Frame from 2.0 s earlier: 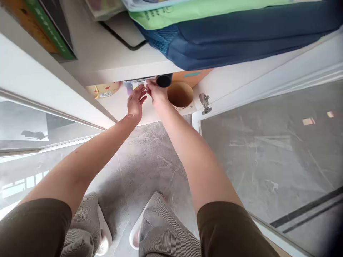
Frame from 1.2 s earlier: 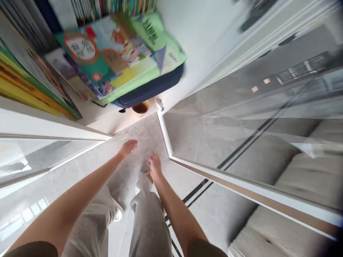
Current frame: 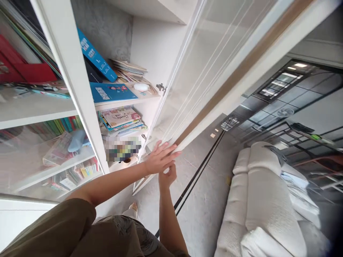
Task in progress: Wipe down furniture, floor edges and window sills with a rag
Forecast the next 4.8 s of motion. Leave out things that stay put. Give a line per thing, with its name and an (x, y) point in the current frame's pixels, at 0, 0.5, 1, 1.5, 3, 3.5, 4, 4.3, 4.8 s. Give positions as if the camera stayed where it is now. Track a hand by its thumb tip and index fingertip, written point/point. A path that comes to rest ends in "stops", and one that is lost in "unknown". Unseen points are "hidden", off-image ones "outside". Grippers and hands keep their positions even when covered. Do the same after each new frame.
white-framed glass cabinet door: (201, 89) (138, 84) (130, 90) (128, 136) hidden hidden hidden hidden hidden
left hand: (171, 161)/(179, 153) (109, 126)/(116, 114) (103, 122)/(105, 104) (86, 189)/(87, 173) unknown
right hand: (164, 163)/(164, 163) (112, 135)/(111, 137) (108, 127)/(104, 129) (91, 190)/(89, 193) unknown

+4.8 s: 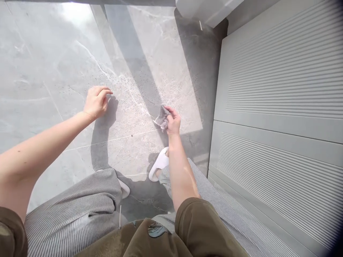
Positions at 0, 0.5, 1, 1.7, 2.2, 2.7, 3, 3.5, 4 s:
small grey rag: (162, 118) (137, 130) (186, 124) hidden hidden (164, 53) (202, 43) (119, 61) (213, 68)
left hand: (107, 98)/(113, 95) (128, 111)/(133, 109) (130, 104)/(134, 98) (136, 103)/(130, 83) (136, 107)/(131, 86) (137, 105)/(134, 83) (136, 105)/(134, 83) (138, 100)/(126, 75) (128, 107)/(122, 87)
right hand: (167, 115)/(163, 107) (132, 134)/(130, 123) (187, 123)/(191, 117) (203, 47)/(209, 42) unknown

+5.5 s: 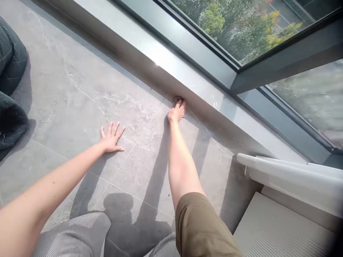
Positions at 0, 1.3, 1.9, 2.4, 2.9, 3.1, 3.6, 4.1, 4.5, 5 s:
small grey rag: (177, 103) (140, 77) (115, 178) (130, 101) (108, 175) (116, 195) (117, 183) (40, 186) (28, 158) (128, 183)
left hand: (123, 148)/(123, 127) (128, 151)/(130, 129) (97, 171)/(102, 165) (104, 174)/(99, 155) (87, 178)/(90, 168) (97, 183)/(101, 174) (104, 181)/(112, 173) (31, 177)/(29, 176) (40, 159)/(37, 150) (125, 191)/(134, 189)
right hand: (173, 109)/(177, 100) (137, 82)/(136, 73) (118, 179)/(110, 183) (130, 106)/(130, 94) (117, 176)/(107, 180) (124, 194)/(114, 199) (121, 174)/(116, 175) (121, 193)/(123, 183) (137, 178)/(141, 173) (143, 167)/(143, 161)

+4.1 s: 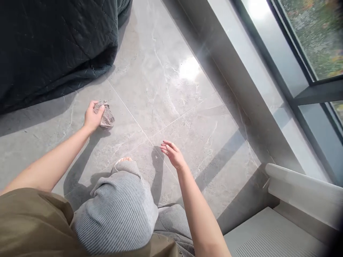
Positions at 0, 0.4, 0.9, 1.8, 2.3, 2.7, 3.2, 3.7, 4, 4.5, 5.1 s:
small grey rag: (105, 116) (97, 94) (161, 147) (188, 66) (177, 154) (177, 124) (174, 161) (213, 188) (204, 174) (193, 161) (208, 159)
left hand: (105, 105)/(101, 105) (105, 98)/(101, 92) (156, 152)/(164, 154) (190, 78)/(187, 76) (174, 152)/(178, 156) (175, 133)/(178, 129) (176, 159)/(180, 156) (175, 151)/(178, 151) (167, 144)/(170, 145) (162, 139)/(165, 139) (138, 155)/(142, 154)
right hand: (166, 145)/(164, 142) (176, 144)/(177, 143) (183, 137)/(182, 134) (191, 141)/(199, 136) (192, 140)/(201, 132) (209, 167)/(214, 161) (190, 173)/(189, 168) (211, 186)/(218, 187) (199, 177)/(205, 173) (192, 164)/(197, 156) (202, 165)/(209, 156)

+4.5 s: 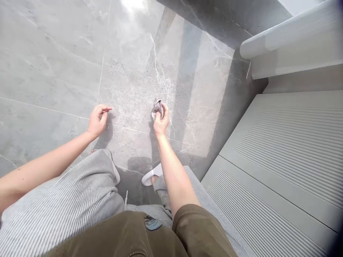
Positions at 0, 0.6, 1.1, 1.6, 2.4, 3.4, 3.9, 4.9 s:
small grey rag: (158, 109) (174, 96) (71, 149) (149, 129) hidden (27, 112) (17, 177) (3, 169)
left hand: (106, 114)/(112, 110) (100, 145)/(107, 141) (88, 173)/(92, 173) (62, 173)/(67, 169) (47, 189)/(46, 183) (48, 201)/(45, 202) (45, 204)/(43, 205) (47, 202)/(44, 204)
right hand: (158, 113)/(158, 101) (172, 105)/(174, 92) (81, 148)/(70, 143) (146, 137)/(149, 124) unknown

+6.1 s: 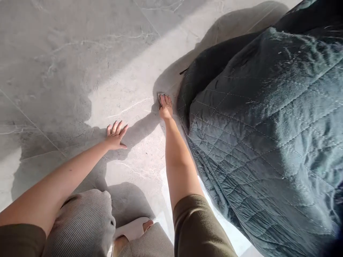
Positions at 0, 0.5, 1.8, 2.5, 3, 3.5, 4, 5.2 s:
small grey rag: (162, 99) (149, 141) hidden (172, 185) (157, 163) (137, 156) (132, 172) (141, 173)
left hand: (128, 146)/(128, 125) (127, 146)/(128, 126) (129, 146)/(124, 120) (131, 147)/(125, 119) (131, 147)/(126, 119) (129, 145)/(127, 119) (123, 153)/(126, 142) (125, 169)/(128, 164)
right hand: (162, 105)/(160, 94) (154, 142)/(145, 139) unknown

